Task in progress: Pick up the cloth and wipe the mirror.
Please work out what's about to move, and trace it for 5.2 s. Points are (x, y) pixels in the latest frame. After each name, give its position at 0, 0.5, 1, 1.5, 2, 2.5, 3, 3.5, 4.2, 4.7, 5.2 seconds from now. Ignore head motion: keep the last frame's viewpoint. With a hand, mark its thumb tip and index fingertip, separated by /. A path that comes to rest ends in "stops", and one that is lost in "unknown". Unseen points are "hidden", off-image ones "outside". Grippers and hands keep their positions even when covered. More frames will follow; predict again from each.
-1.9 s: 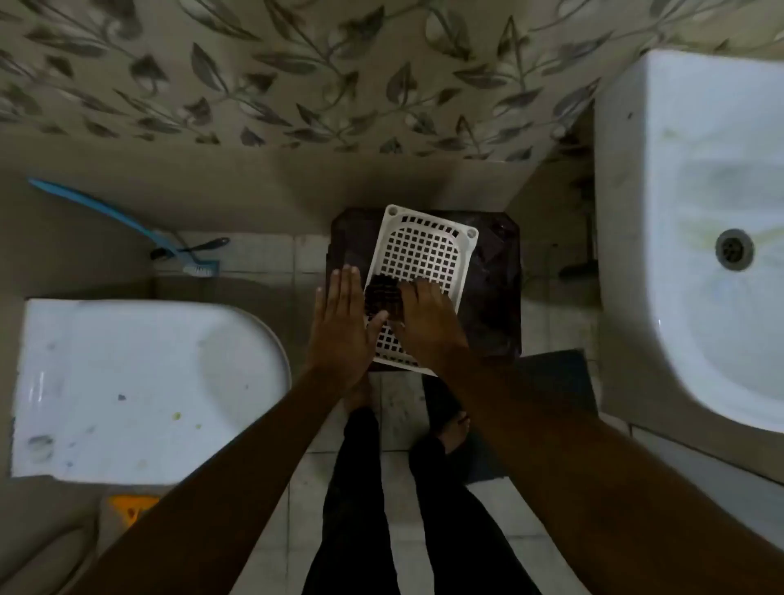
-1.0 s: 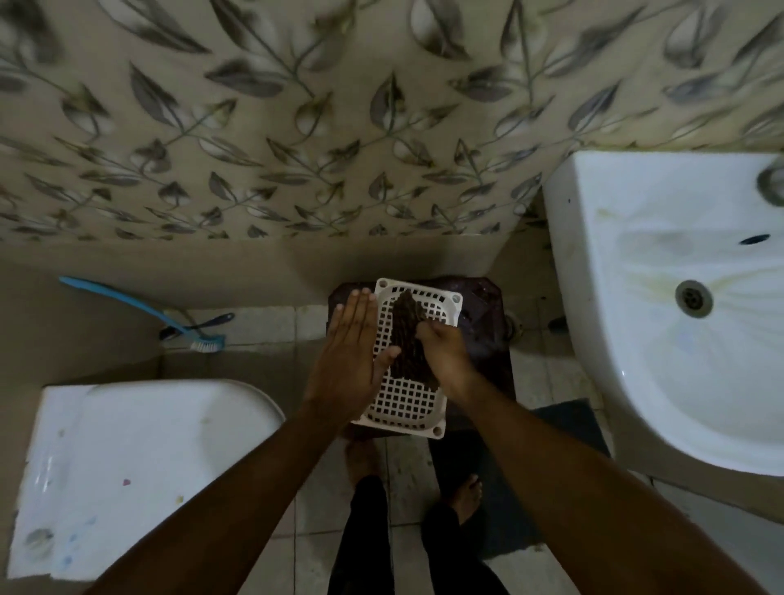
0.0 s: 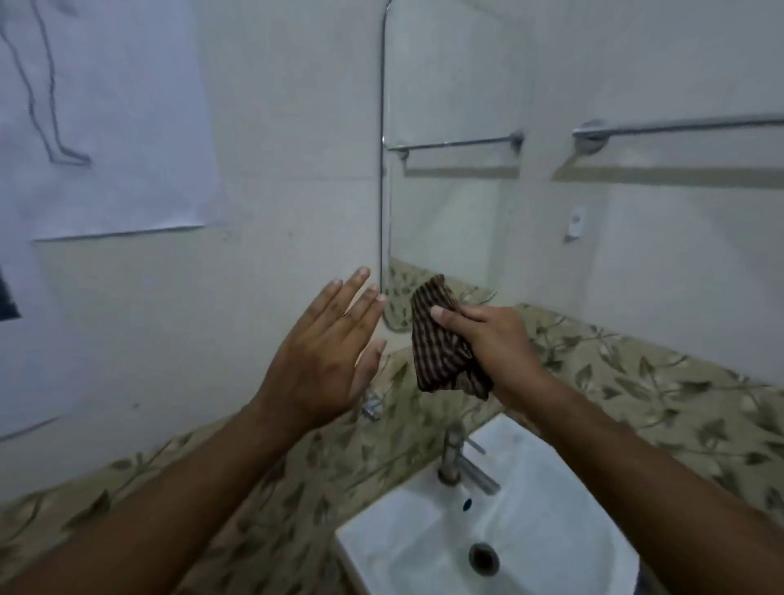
dark brown checked cloth: (443, 341) (435, 266) (417, 256) (503, 262) (404, 243) (468, 212) (497, 214) (400, 180) (509, 145) (483, 100) (410, 95)
left hand: (378, 339)/(379, 301) (411, 228)/(397, 241) (396, 219)/(391, 224) (395, 218)/(391, 225) (382, 219)/(393, 216) (383, 210)/(391, 202) (380, 211)/(393, 206) (382, 168)/(384, 163) (368, 106)/(367, 102) (386, 117)/(388, 105) (375, 90)/(378, 90)
right hand: (426, 309)/(435, 327) (428, 282)/(446, 256) (408, 275)/(431, 255) (501, 264)/(515, 258) (389, 267)/(404, 239) (464, 232)/(481, 209) (490, 223)/(509, 208) (383, 210)/(400, 171) (504, 157)/(522, 139) (476, 115)/(497, 90) (399, 129)/(412, 82)

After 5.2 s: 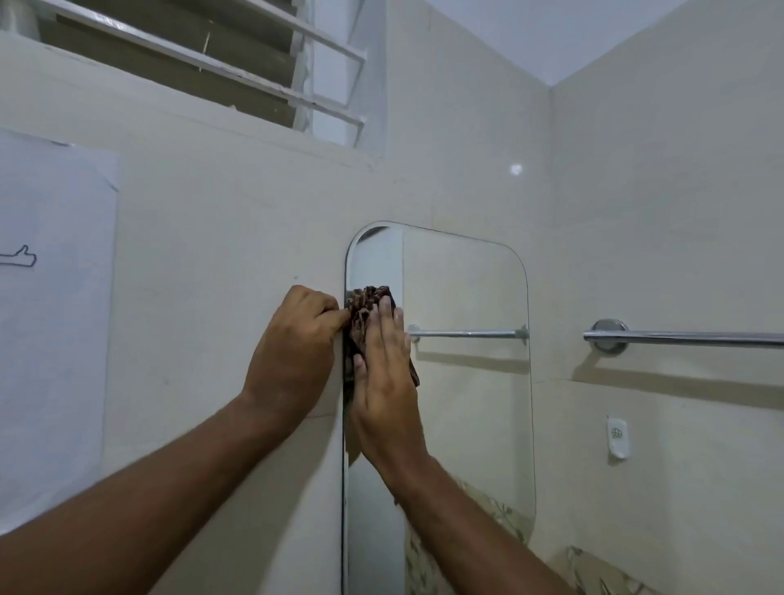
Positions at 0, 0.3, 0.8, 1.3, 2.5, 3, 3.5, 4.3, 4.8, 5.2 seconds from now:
dark brown checked cloth: (372, 323) (380, 267) (506, 263) (466, 251) (521, 320) (380, 292) (413, 336) (466, 351) (370, 402) (461, 370)
left hand: (335, 318)/(340, 316) (340, 278)/(344, 282) (348, 269)/(349, 271) (338, 273)/(348, 271) (344, 267)/(346, 270) (340, 271)/(342, 281) (343, 337)/(340, 337) (343, 339)/(338, 339) (335, 400)/(338, 400) (337, 420)/(337, 400)
right hand: (365, 353)/(378, 307) (379, 294)/(388, 250) (504, 277)/(521, 255) (460, 266)/(480, 240) (516, 326)/(527, 310) (370, 315)/(391, 279) (406, 357)/(427, 320) (460, 365)/(481, 339) (363, 442)/(370, 398) (465, 387)/(482, 370)

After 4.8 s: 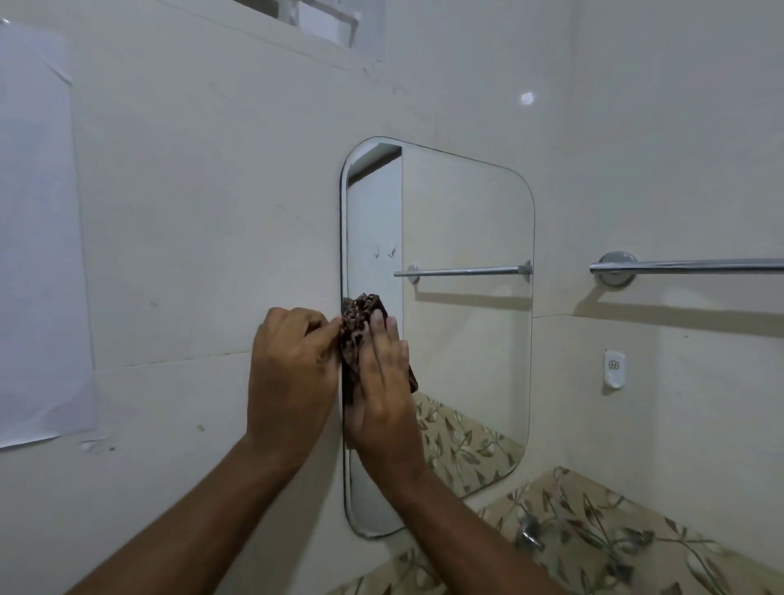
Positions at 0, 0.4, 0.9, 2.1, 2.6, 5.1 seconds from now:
dark brown checked cloth: (369, 331) (463, 301) (519, 344) (488, 353) (504, 397) (363, 528)
left hand: (332, 328)/(336, 328) (336, 348)/(335, 328) (338, 340)/(336, 330) (336, 379)/(342, 361) (335, 377)/(342, 361) (332, 463)/(332, 454)
right hand: (362, 370)/(368, 327) (466, 317)/(484, 301) (516, 355)/(538, 338) (484, 372)/(506, 347) (498, 408)/(520, 391) (387, 560)/(353, 521)

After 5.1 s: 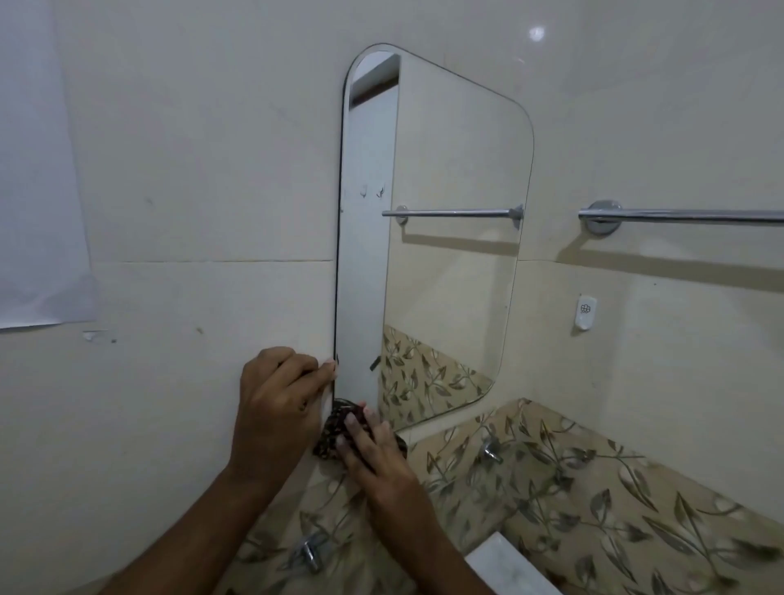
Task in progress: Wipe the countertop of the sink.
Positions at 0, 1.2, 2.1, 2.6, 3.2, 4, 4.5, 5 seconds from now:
dark brown checked cloth: (349, 432) outside outside (306, 583) (340, 558) (339, 560) (431, 503) (336, 570)
left hand: (324, 372)/(324, 366) outside outside outside outside/(281, 587) (296, 585)/(304, 578) (298, 579)/(305, 565) (294, 578)/(301, 562)
right hand: (369, 458)/(340, 426) outside/(282, 570) outside/(302, 572) outside/(302, 560) (361, 579)/(343, 539) (318, 580)/(327, 544) (432, 518)/(428, 491) outside/(313, 553)

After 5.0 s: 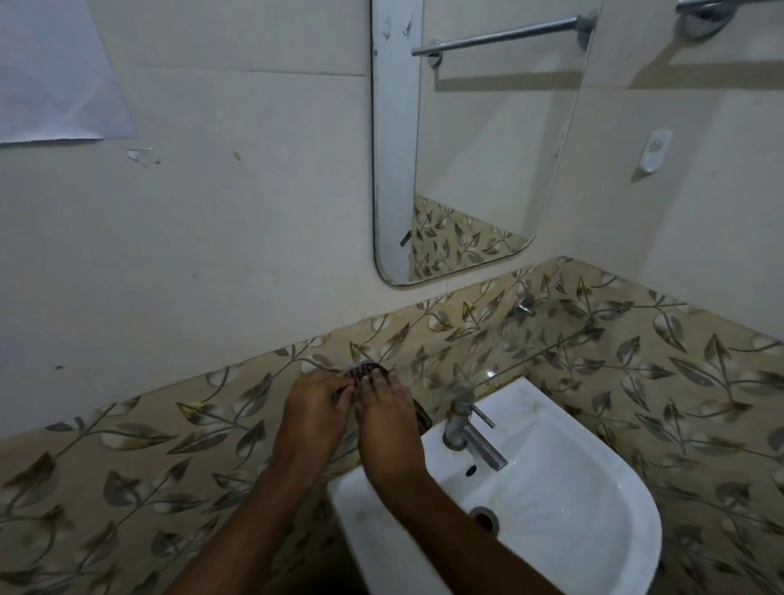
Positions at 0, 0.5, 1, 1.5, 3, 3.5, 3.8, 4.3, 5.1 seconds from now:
dark brown checked cloth: (383, 386) (433, 355) (405, 373) (389, 380) (507, 324) (539, 307) (554, 298) (574, 305) (524, 315)
left hand: (350, 387)/(355, 377) (351, 390)/(359, 380) (342, 388)/(343, 387) (346, 384)/(350, 384) (455, 356)/(455, 353) (468, 359)/(478, 353) (467, 354)/(474, 344) (469, 360)/(476, 344) (413, 378)/(426, 355)
right hand: (365, 412)/(364, 375) (441, 366)/(436, 346) (404, 396)/(404, 354) (386, 394)/(386, 379) (509, 328)/(511, 322) (550, 322)/(547, 305) (555, 313)/(559, 308) (561, 316)/(572, 310) (531, 327)/(532, 314)

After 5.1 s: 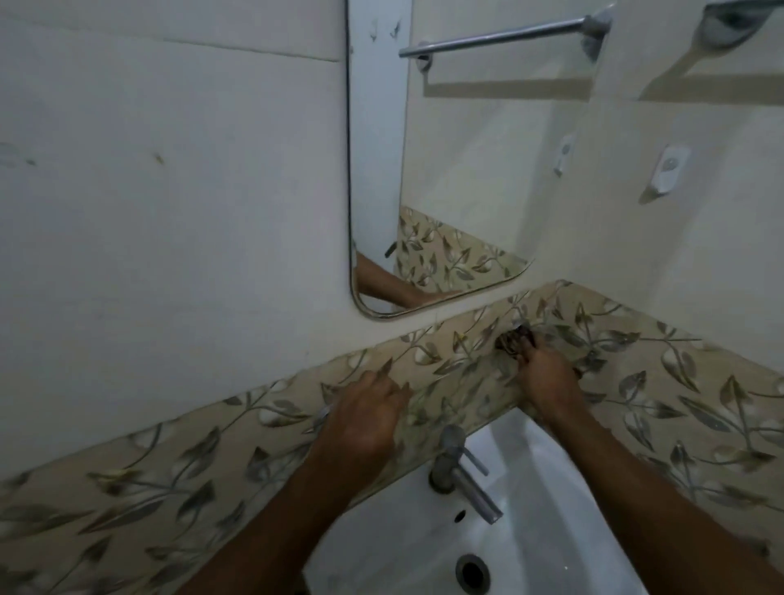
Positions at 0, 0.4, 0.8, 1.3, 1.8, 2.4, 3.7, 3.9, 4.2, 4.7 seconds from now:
dark brown checked cloth: (521, 343) (400, 406) (428, 404) (299, 515) (294, 523) (304, 547) (413, 455) (444, 427) (423, 450) (500, 402)
left hand: (397, 425)/(412, 396) (319, 439)/(350, 396) (267, 493)/(276, 459) (240, 487)/(259, 462) (273, 491)/(279, 472) (285, 477)/(295, 478) (411, 419)/(410, 417) (419, 420)/(417, 414) (433, 414)/(422, 405) (437, 419)/(419, 401)
right hand: (528, 357)/(529, 342) (394, 444)/(401, 417) (419, 427)/(428, 398) (299, 545)/(300, 506) (298, 510)/(266, 500) (318, 526)/(284, 523) (474, 416)/(399, 424) (512, 404)/(441, 408) (459, 410)/(404, 414) (562, 384)/(500, 389)

